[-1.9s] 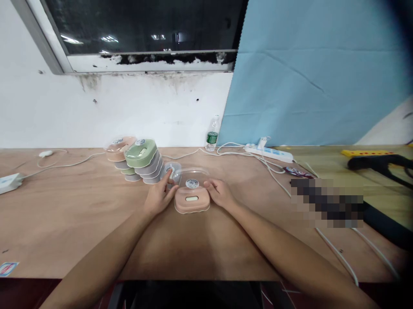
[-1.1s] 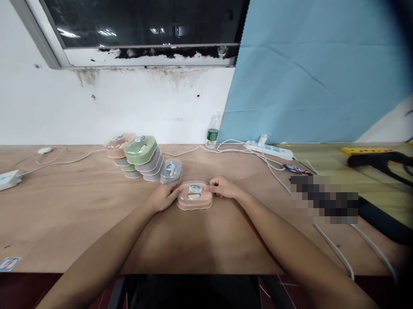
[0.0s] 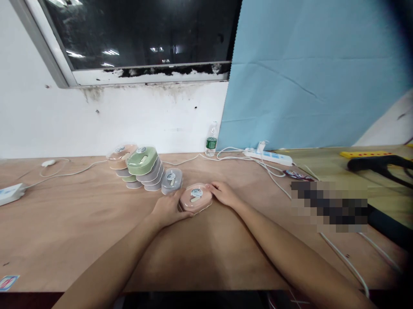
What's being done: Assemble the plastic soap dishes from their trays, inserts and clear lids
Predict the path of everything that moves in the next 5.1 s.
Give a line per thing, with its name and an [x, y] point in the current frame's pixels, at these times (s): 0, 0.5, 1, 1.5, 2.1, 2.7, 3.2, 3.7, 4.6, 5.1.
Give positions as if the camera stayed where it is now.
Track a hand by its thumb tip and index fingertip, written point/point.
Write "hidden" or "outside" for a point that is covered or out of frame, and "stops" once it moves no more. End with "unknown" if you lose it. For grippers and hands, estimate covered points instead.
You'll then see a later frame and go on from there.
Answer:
clear plastic lid with round sticker: [196, 195] [195, 193] [175, 176] [170, 173] [172, 173] [171, 173] [171, 172] [172, 172] [195, 195] [194, 194]
peach slotted soap dish insert: [196, 199] [195, 198] [175, 180] [170, 177] [172, 177] [171, 178] [171, 176] [173, 177] [195, 199] [194, 199]
left hand: [192, 216]/[186, 188] [191, 214]/[187, 186] [177, 193]/[164, 175] [172, 189]/[161, 174] [174, 194]/[172, 179] [186, 209]/[185, 202] [178, 194]/[177, 182] [172, 191]/[171, 174] [188, 218]/[189, 191] [187, 212]/[186, 187]
right hand: [206, 185]/[215, 194] [209, 182]/[211, 191] [206, 186]/[207, 190] [206, 186]/[208, 192] [205, 187]/[207, 192] [205, 189]/[206, 192] [205, 190]/[206, 192] [205, 190]/[206, 192] [207, 185]/[211, 193] [200, 206]/[196, 183]

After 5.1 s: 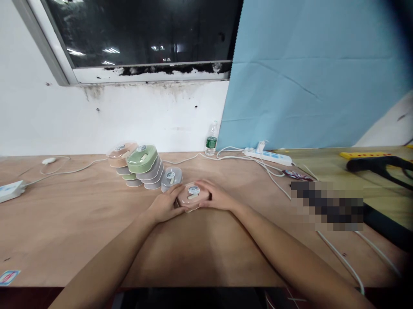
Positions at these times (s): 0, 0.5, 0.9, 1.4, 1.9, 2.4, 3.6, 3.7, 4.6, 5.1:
clear plastic lid with round sticker: [193, 192] [204, 178] [205, 174] [231, 162] [231, 165] [225, 169] [218, 169] [215, 168] [204, 166] [204, 166]
peach slotted soap dish insert: [193, 197] [204, 182] [203, 181] [205, 181] [205, 181] [205, 181] [205, 181] [205, 181] [205, 181] [198, 188]
left hand: [186, 210]/[185, 186] [185, 208]/[185, 190] [185, 208]/[186, 192] [185, 208]/[187, 193] [185, 208]/[186, 194] [185, 208]/[186, 194] [185, 208]/[185, 195] [185, 208]/[186, 195] [188, 208]/[190, 195] [191, 207]/[187, 184]
right hand: [199, 205]/[195, 182] [206, 188]/[209, 172] [208, 181]/[213, 168] [243, 166]/[228, 170] [238, 167]/[237, 170] [228, 170]/[234, 168] [224, 173]/[227, 168] [223, 175]/[223, 168] [216, 173]/[214, 163] [206, 199]/[203, 193]

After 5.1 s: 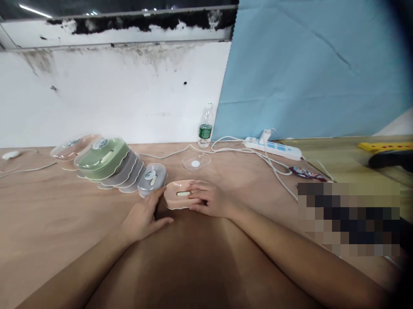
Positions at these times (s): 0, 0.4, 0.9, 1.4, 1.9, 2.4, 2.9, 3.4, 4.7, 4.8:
peach slotted soap dish insert: [181, 194] [178, 196] [218, 168] [217, 164] [210, 165] [209, 165] [208, 168] stops
cream soap dish tray: hidden [178, 217] [178, 217] [176, 218] [175, 219] [177, 218] [176, 213] [243, 152] [230, 165] [231, 165]
clear plastic lid with round sticker: [152, 175] [152, 175] [152, 175] [152, 175] [152, 175] [152, 175] [152, 175] [153, 175] [167, 186] [167, 187]
grey slotted soap dish insert: [152, 181] [152, 181] [152, 181] [152, 181] [152, 181] [152, 181] [152, 181] [154, 182] [167, 192] [167, 193]
left hand: [171, 218]/[167, 188] [166, 214]/[161, 184] [164, 215]/[164, 190] [164, 216]/[166, 194] [167, 221]/[169, 199] [167, 222]/[167, 207] [161, 212]/[164, 202] [152, 200]/[152, 184] [166, 211]/[158, 184] [165, 208]/[160, 186]
right hand: [191, 208]/[188, 200] [190, 209]/[188, 201] [236, 159]/[233, 162] [228, 164]/[228, 164] [215, 176]/[219, 167] [218, 173]/[222, 160] [198, 217]/[191, 195] [252, 158]/[247, 161] [235, 166]/[245, 159] [236, 165]/[246, 158]

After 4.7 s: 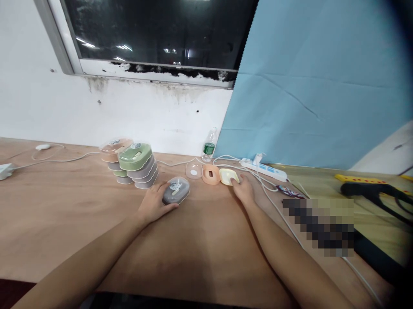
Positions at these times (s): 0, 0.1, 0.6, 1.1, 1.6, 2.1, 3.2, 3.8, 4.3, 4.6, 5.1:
clear plastic lid with round sticker: [176, 187] [176, 188] [179, 189] [178, 194] [195, 163] [196, 168] [191, 169] stops
grey slotted soap dish insert: [176, 192] [175, 193] [172, 196] [176, 190] [176, 192] [177, 194] [197, 158] [218, 162] [212, 170] stops
left hand: [175, 205]/[171, 184] [174, 203]/[172, 185] [170, 199]/[171, 186] [160, 187]/[169, 186] [176, 204]/[175, 188] [176, 208]/[175, 195] [162, 188]/[163, 190] [170, 198]/[171, 194] [174, 214]/[174, 195] stops
right hand: [232, 179]/[241, 174] [233, 178]/[241, 174] [203, 195]/[201, 184] [197, 199]/[192, 196] [199, 173]/[195, 172] [197, 178]/[196, 169] [201, 176]/[199, 173] [214, 172]/[214, 171] [209, 174]/[209, 174] stops

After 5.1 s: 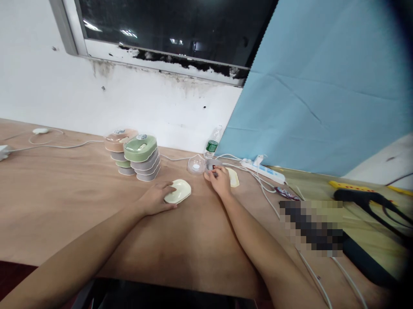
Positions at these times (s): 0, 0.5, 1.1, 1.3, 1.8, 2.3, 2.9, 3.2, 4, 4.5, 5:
cream soap dish tray: [178, 191] [179, 186] [248, 160] [248, 166] [232, 174] stops
clear plastic lid with round sticker: [141, 144] [141, 144] [141, 144] [141, 144] [142, 144] [137, 149] [170, 172] [182, 191] [196, 179] [197, 165] [196, 164]
green slotted soap dish insert: [141, 149] [141, 149] [141, 149] [141, 149] [142, 149] [138, 154] [170, 176] [182, 196] [180, 195] [183, 197] [183, 198]
left hand: [176, 207]/[177, 190] [173, 192]/[175, 183] [157, 178]/[146, 160] [152, 171]/[136, 154] [145, 164]/[129, 146] [150, 165]/[123, 150] [168, 193]/[160, 173] [178, 210]/[180, 185] [175, 209]/[177, 178] [178, 214]/[182, 186] [178, 216]/[183, 191]
right hand: [209, 171]/[210, 173] [200, 179]/[202, 171] [245, 170]/[249, 170] [246, 173]/[250, 174] [240, 174]/[241, 176] [240, 175]/[242, 176] [235, 173]/[238, 169] [191, 206]/[188, 179] [208, 172]/[203, 179] [201, 172]/[202, 172] unknown

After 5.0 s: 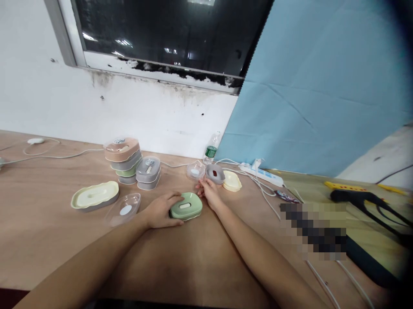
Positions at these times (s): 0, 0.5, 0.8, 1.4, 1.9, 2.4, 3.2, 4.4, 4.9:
green slotted soap dish insert: [186, 206] [182, 200] [183, 200] [182, 200] [183, 200] [181, 195] [175, 185] [178, 190] [173, 188]
left hand: [182, 226]/[186, 199] [181, 212]/[180, 188] [181, 214]/[181, 191] [181, 214]/[181, 194] [181, 214]/[181, 194] [178, 205]/[178, 192] [164, 185]/[165, 191] [171, 193]/[170, 194] [160, 181]/[165, 192]

